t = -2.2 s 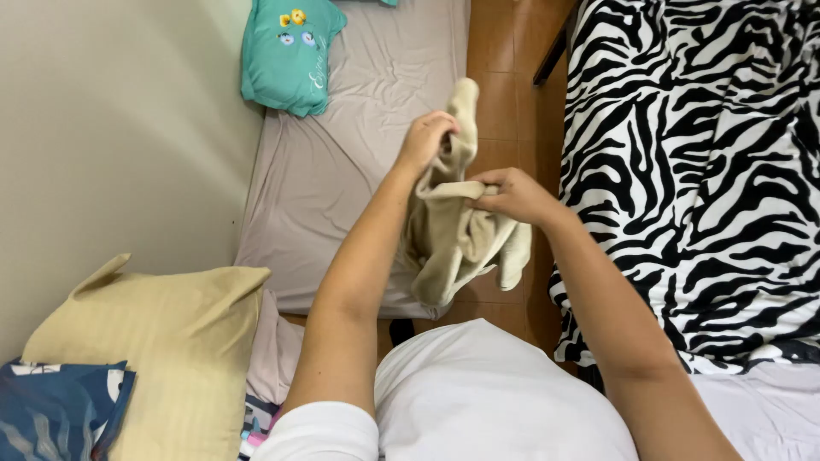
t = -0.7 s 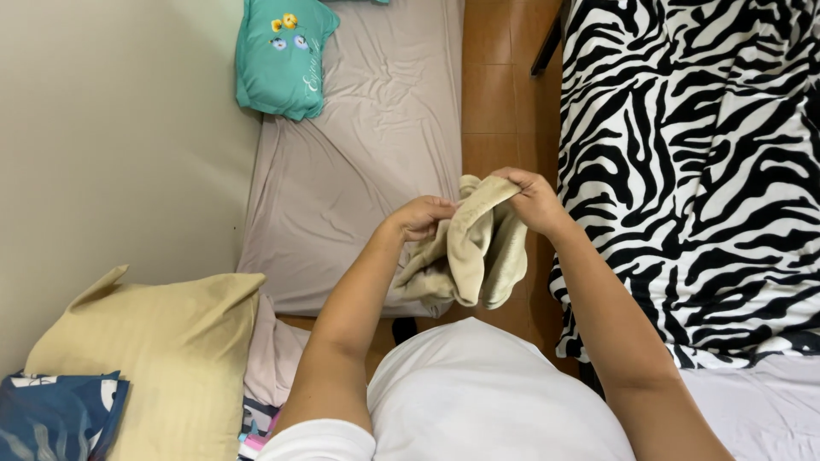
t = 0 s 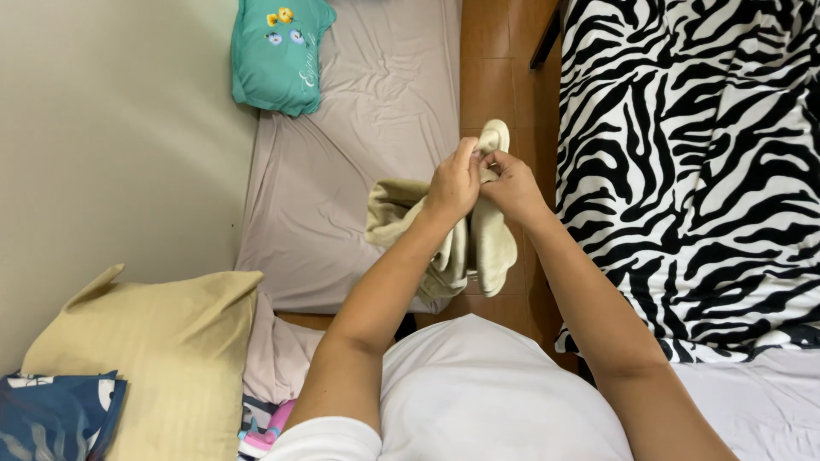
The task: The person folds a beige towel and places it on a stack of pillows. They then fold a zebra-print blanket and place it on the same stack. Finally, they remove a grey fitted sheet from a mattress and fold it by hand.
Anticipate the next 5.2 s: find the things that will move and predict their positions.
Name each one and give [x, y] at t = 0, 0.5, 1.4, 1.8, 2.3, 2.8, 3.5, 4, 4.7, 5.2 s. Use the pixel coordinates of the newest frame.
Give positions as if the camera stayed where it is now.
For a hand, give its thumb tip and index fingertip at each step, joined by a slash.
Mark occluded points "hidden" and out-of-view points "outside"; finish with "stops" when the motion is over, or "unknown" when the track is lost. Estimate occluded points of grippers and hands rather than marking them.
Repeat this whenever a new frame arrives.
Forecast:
beige towel: [464, 237] [447, 209] [445, 213] [450, 207] [470, 172] [463, 211] [484, 183] [498, 164] [472, 142] [437, 185]
left hand: [476, 151]/[476, 142] [420, 103]/[418, 93] [452, 133]/[462, 123] [454, 164]/[445, 155] [430, 132]/[434, 120] [489, 141]/[492, 134] [428, 159]/[432, 144] [426, 153]/[417, 119] [411, 59]/[419, 23] [463, 127]/[456, 118]
right hand: [476, 180]/[481, 171] [505, 235]/[509, 225] [481, 157]/[470, 124] [502, 129]/[493, 111] [593, 96]/[588, 77] [485, 167]/[481, 118] [547, 130]/[536, 109] [596, 97]/[595, 82] [562, 74]/[571, 76] [473, 120]/[486, 105]

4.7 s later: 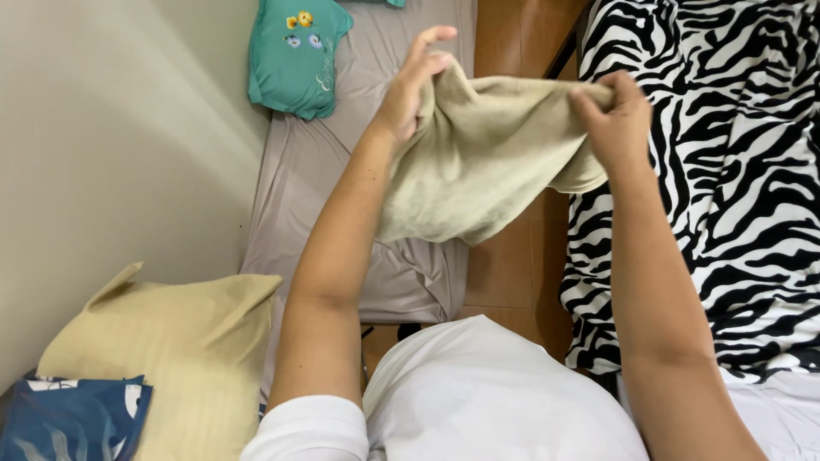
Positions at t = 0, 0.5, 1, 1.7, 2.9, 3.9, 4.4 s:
beige towel: [489, 151] [454, 191] [437, 140] [412, 31] [436, 171] [424, 184] [431, 183]
left hand: [437, 69]/[447, 35] [482, 136]/[475, 127] [444, 59]/[440, 40] outside [401, 212]/[396, 193] [378, 197]/[376, 192] [384, 238]/[377, 253]
right hand: [579, 92]/[588, 94] [492, 130]/[505, 117] [492, 109]/[486, 94] [442, 19]/[438, 10] [510, 224]/[511, 210] [463, 188]/[463, 180] [460, 232]/[451, 243]

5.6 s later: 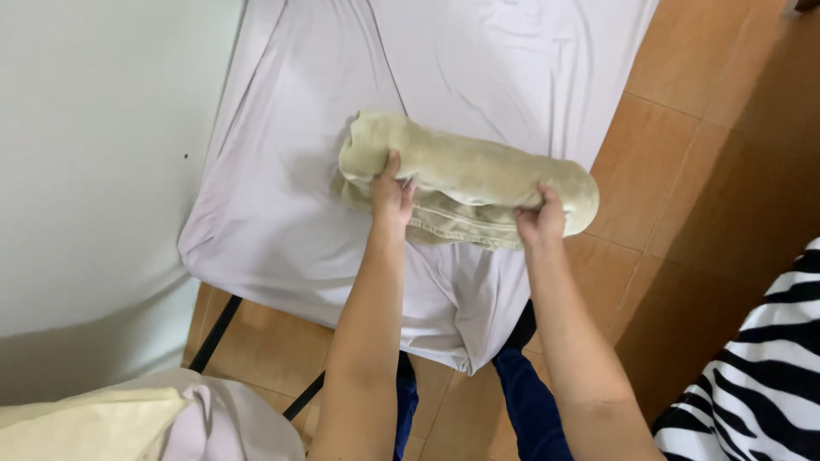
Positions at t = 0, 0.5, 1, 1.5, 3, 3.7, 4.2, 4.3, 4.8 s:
beige towel: [468, 179] [457, 194] [465, 222] [492, 235] hidden hidden hidden hidden hidden
left hand: [394, 154]/[395, 148] [433, 201]/[426, 174] [463, 223]/[451, 181] [479, 212]/[468, 202] unknown
right hand: [541, 185]/[540, 176] [488, 247]/[485, 248] [460, 261]/[444, 261] [528, 245]/[516, 249] unknown

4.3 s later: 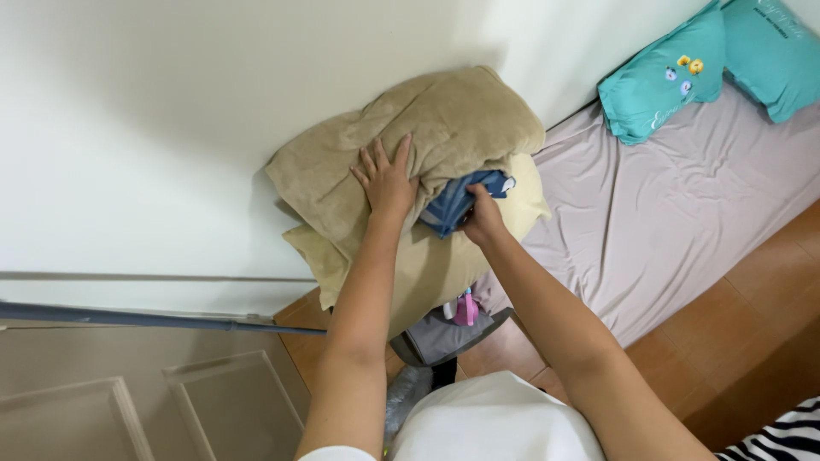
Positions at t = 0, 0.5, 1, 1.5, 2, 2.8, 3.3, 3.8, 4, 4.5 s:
folded blue patterned cloth: [459, 200] [511, 163] [398, 139] [326, 184] stops
zebra-print blanket: [779, 435] [779, 435] [779, 435] [779, 435] [779, 435] [779, 435] outside outside outside outside
left hand: [420, 181]/[408, 136] [415, 154]/[404, 135] [391, 161]/[377, 138] [643, 271]/[648, 271] outside outside outside outside outside outside
right hand: [470, 185]/[461, 185] [559, 159]/[541, 141] [460, 188]/[451, 186] [646, 276]/[641, 257] outside outside outside outside outside outside

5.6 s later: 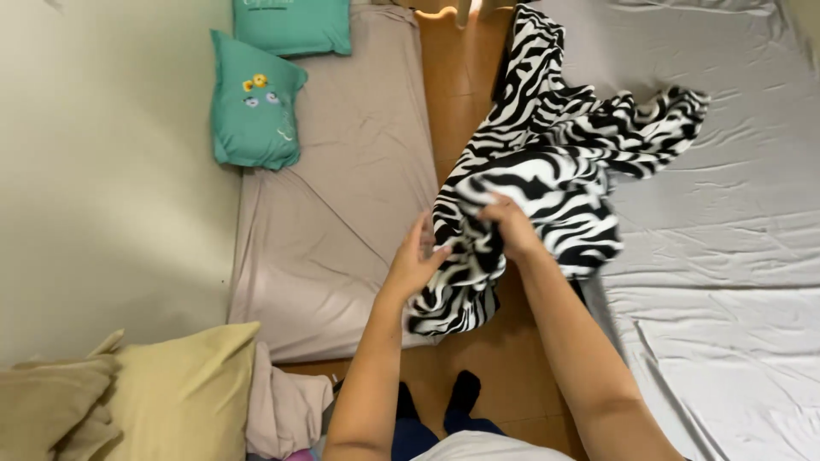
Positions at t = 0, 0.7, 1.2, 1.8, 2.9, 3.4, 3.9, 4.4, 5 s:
zebra-print blanket: [538, 186] [461, 205] [407, 227] [396, 217] [429, 256] [414, 243] [383, 227] [409, 261] [391, 236]
left hand: [444, 249]/[441, 224] [297, 219]/[292, 202] [418, 280]/[401, 237] [325, 174]/[347, 174] [436, 206]/[417, 200] [378, 160]/[388, 160] [240, 163]/[244, 162] [388, 202]/[368, 158] [336, 149]/[343, 140]
right hand: [481, 215]/[466, 195] [479, 228]/[479, 210] [412, 157]/[401, 151] [420, 148]/[422, 106] [410, 147]/[428, 153] [412, 194]/[420, 168] [441, 178]/[437, 142] [388, 182]/[387, 172] [393, 224]/[387, 210]

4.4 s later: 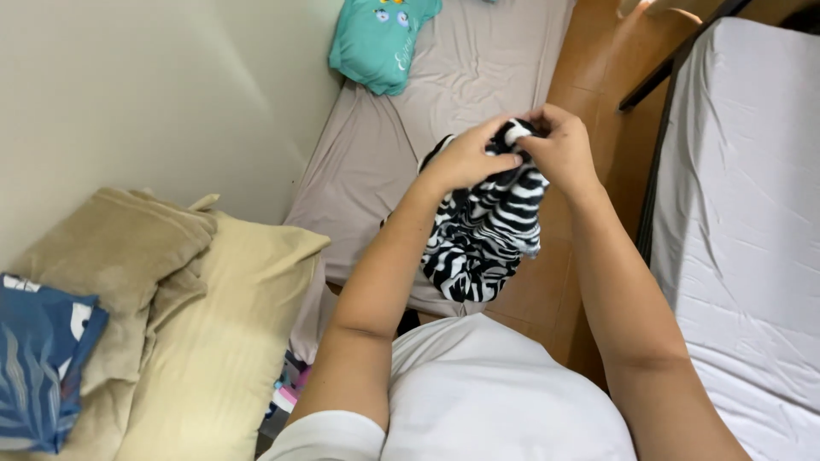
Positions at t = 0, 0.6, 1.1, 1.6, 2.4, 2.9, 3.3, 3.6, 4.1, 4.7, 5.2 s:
zebra-print blanket: [484, 224] [479, 194] [480, 201] [478, 191] [488, 233] [486, 234] [477, 212] [489, 209] [492, 235] [493, 240] [478, 216]
left hand: [516, 154]/[515, 104] [502, 80]/[512, 73] [496, 81]/[504, 71] [467, 65]/[462, 56] [508, 171]/[519, 153] [512, 189]/[506, 190] [467, 109]/[471, 112] [451, 145]/[446, 131] [514, 186]/[516, 174] [510, 194]/[533, 189] [464, 140]/[470, 124]
right hand: [519, 136]/[521, 126] [498, 181]/[497, 165] [500, 161]/[510, 153] [510, 174]/[501, 173] [511, 182]/[511, 181] [520, 192]/[514, 191] [510, 218]/[511, 212] [531, 180]/[536, 173] [519, 202]/[520, 188] [530, 174]/[539, 159] [520, 202]/[524, 201]

